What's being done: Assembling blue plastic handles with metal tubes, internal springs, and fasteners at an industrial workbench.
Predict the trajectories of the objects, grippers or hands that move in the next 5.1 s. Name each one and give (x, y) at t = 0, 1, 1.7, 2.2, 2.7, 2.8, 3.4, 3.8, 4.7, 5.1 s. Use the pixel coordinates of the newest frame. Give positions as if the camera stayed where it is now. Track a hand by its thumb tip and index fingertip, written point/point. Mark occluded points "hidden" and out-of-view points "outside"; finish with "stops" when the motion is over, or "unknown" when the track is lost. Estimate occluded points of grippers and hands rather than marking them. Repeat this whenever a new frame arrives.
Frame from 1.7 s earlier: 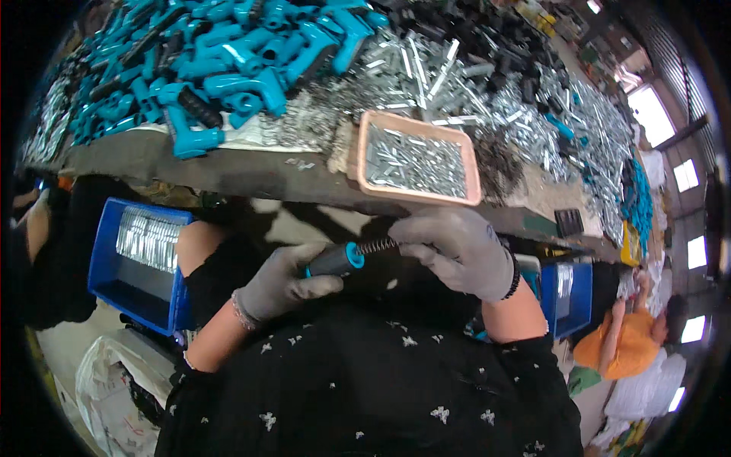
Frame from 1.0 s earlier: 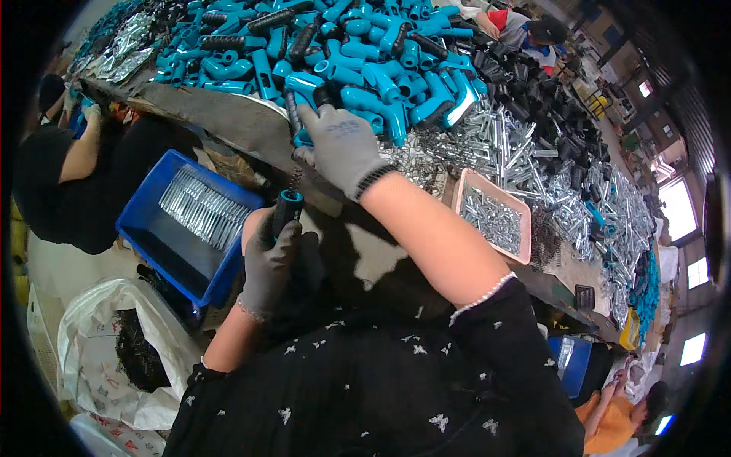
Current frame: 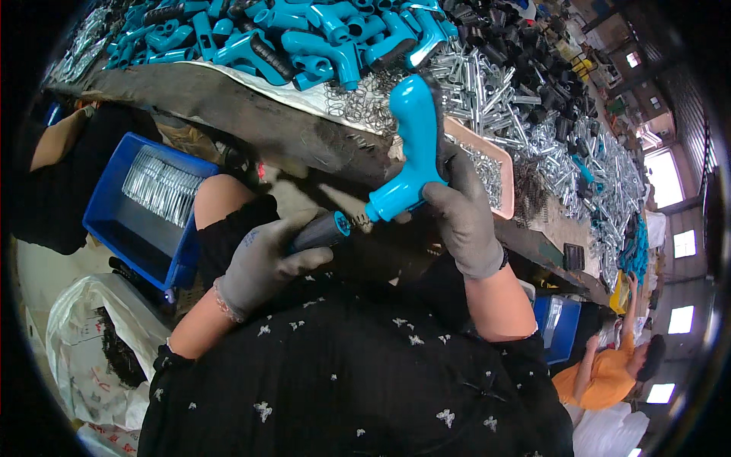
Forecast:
black and teal barrel with metal tube: (320, 233) (370, 255) (368, 255) (376, 262) (283, 204) (265, 224) (304, 204) (287, 206) (318, 234) (281, 231)
teal pistol-grip handle: (418, 160) (490, 248) (463, 243) (493, 274) (270, 113) (231, 145) (279, 189) (259, 194) (294, 222) (232, 218)
slim metal insert: hidden hidden hidden hidden hidden hidden hidden (548, 210) (413, 261) (399, 253)
left hand: (329, 255)/(322, 218) (383, 288)/(381, 236) (363, 276)/(366, 252) (367, 270)/(377, 253) (315, 234)/(312, 215) (277, 207)/(290, 200) (309, 202)/(332, 189) (301, 211)/(316, 194) (357, 252)/(362, 233) (321, 242)/(330, 228)
right hand: (428, 184)/(418, 152) (543, 256)/(509, 208) (472, 232)/(454, 209) (495, 230)/(480, 205) (553, 184)/(546, 182) (570, 195)/(573, 196) (567, 201)/(569, 198) (544, 207)/(549, 200) (402, 272)/(414, 246) (394, 262)/(399, 225)

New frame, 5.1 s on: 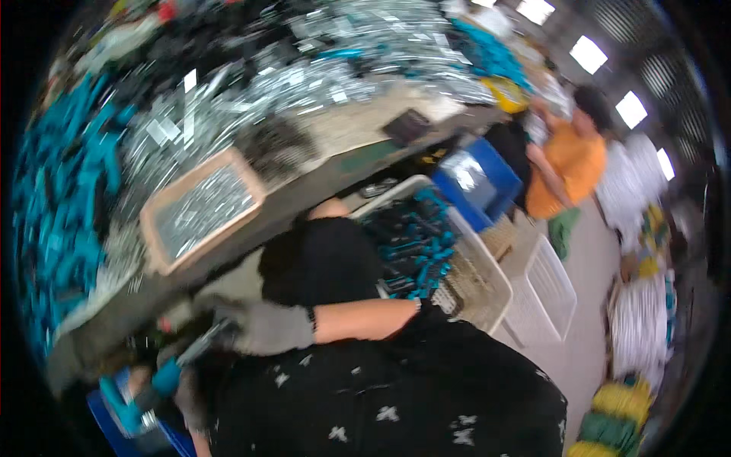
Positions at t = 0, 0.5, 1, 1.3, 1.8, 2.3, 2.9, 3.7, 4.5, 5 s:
black and teal barrel with metal tube: (168, 377) (163, 363) (167, 366) (178, 363) (184, 363) (197, 350) (254, 301) (250, 319) hidden hidden
teal pistol-grip handle: (123, 409) (122, 381) (126, 397) (129, 392) (132, 393) (120, 373) (267, 267) hidden hidden hidden
slim metal insert: (217, 329) (218, 318) (217, 323) (240, 316) (237, 326) hidden hidden hidden hidden hidden
left hand: (192, 360)/(193, 342) (189, 351)/(195, 327) (189, 359)/(190, 338) (205, 350)/(200, 333) (210, 350)/(205, 333) (226, 345)/(219, 332) (204, 322)/(193, 307) (225, 319)/(220, 306) (273, 275)/(270, 269) (268, 273)/(266, 261)
right hand: (219, 340)/(197, 312) (224, 328)/(218, 317) (226, 340)/(214, 318) (246, 331)/(235, 313) (232, 329)/(242, 323) (239, 314)/(239, 303) (274, 275)/(279, 254) (276, 312)/(261, 293) (261, 315)/(265, 309) (265, 316)/(270, 311)

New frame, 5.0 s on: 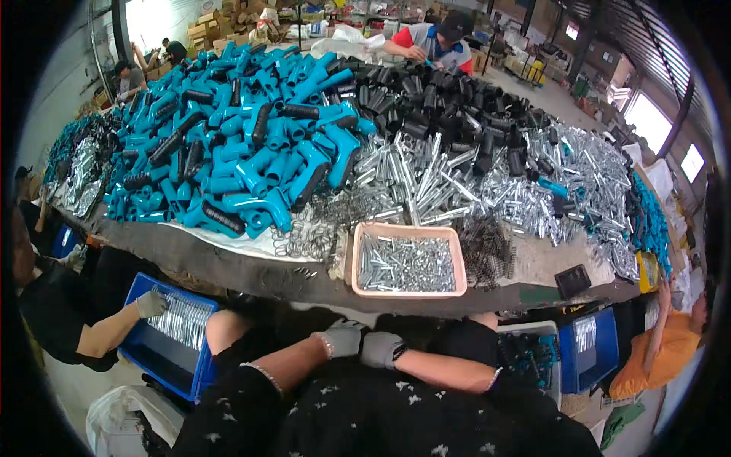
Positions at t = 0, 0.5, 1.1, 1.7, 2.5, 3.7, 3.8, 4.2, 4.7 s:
black and teal barrel with metal tube: hidden (380, 371) (562, 350) hidden hidden hidden hidden hidden hidden
teal pistol-grip handle: hidden (431, 383) (582, 360) hidden hidden hidden hidden hidden hidden
slotted silver metal tube: hidden hidden hidden hidden hidden (395, 349) (367, 358) (327, 356) (318, 348)
thin metal prong: hidden hidden hidden hidden hidden (448, 349) (398, 356) hidden hidden
left hand: (388, 327)/(392, 316) (346, 372)/(360, 354) (374, 366)/(387, 342) (328, 372)/(330, 350) (390, 188)/(395, 180) (379, 362)/(393, 302) (365, 371)/(376, 318) (304, 367)/(298, 339) (303, 360)/(302, 360)
right hand: (362, 356)/(367, 355) (432, 400)/(436, 384) (576, 368)/(587, 367) (557, 317)/(562, 312) (468, 215)/(463, 206) (427, 361)/(431, 343) (382, 366)/(388, 345) (338, 269)/(344, 241) (430, 193)/(432, 181)

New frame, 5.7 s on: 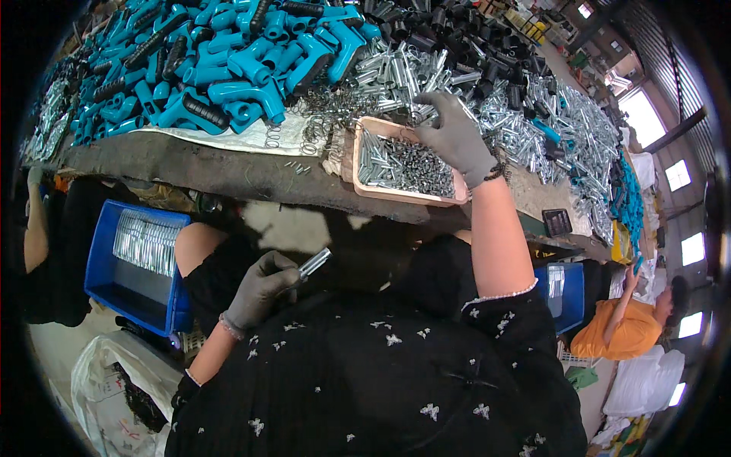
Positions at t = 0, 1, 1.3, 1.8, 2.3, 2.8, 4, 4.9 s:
slotted silver metal tube: (314, 263) (316, 268) (305, 268) (314, 269) (312, 270) (316, 271) (318, 239) (295, 293)
small silver pin: hidden hidden hidden (449, 94) (436, 127) hidden hidden hidden
left hand: (295, 274)/(293, 272) (297, 279)/(295, 278) (288, 279)/(284, 278) (295, 281)/(293, 278) (293, 282)/(291, 280) (297, 283)/(295, 280) (297, 252)/(304, 241) (279, 300)/(286, 268)
right hand: (412, 124)/(429, 97) (410, 96)/(428, 89) (419, 92)/(430, 88) (446, 98)/(449, 93) (440, 120)/(438, 116) (406, 160)/(404, 140) (458, 116)/(451, 127) (298, 292)/(285, 251)

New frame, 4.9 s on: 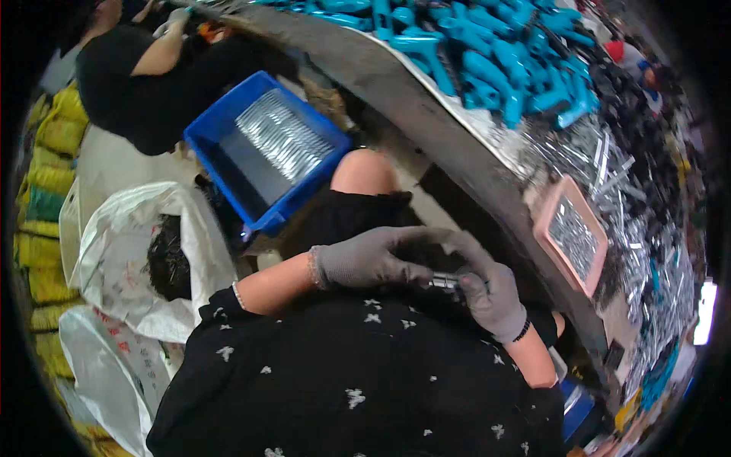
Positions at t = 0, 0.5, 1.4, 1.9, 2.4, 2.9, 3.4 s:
slotted silver metal tube: (443, 281) (443, 256) (440, 210) (478, 261) (481, 286) (473, 287) (477, 276)
flat tapered metal strip: hidden hidden (448, 252) (523, 302) (514, 295) (505, 291) (501, 277)
left hand: (430, 280)/(445, 253) (302, 151)/(299, 151) (418, 249)/(420, 243) (455, 271)/(465, 247) (460, 293)/(467, 273) (455, 295)/(461, 276) (460, 279)/(458, 265)
right hand: (452, 284)/(454, 239) (483, 262)/(483, 243) (457, 262)/(469, 231) (535, 308)/(538, 303) (501, 296)/(506, 290) (494, 294)/(495, 288) (514, 274)/(509, 275)

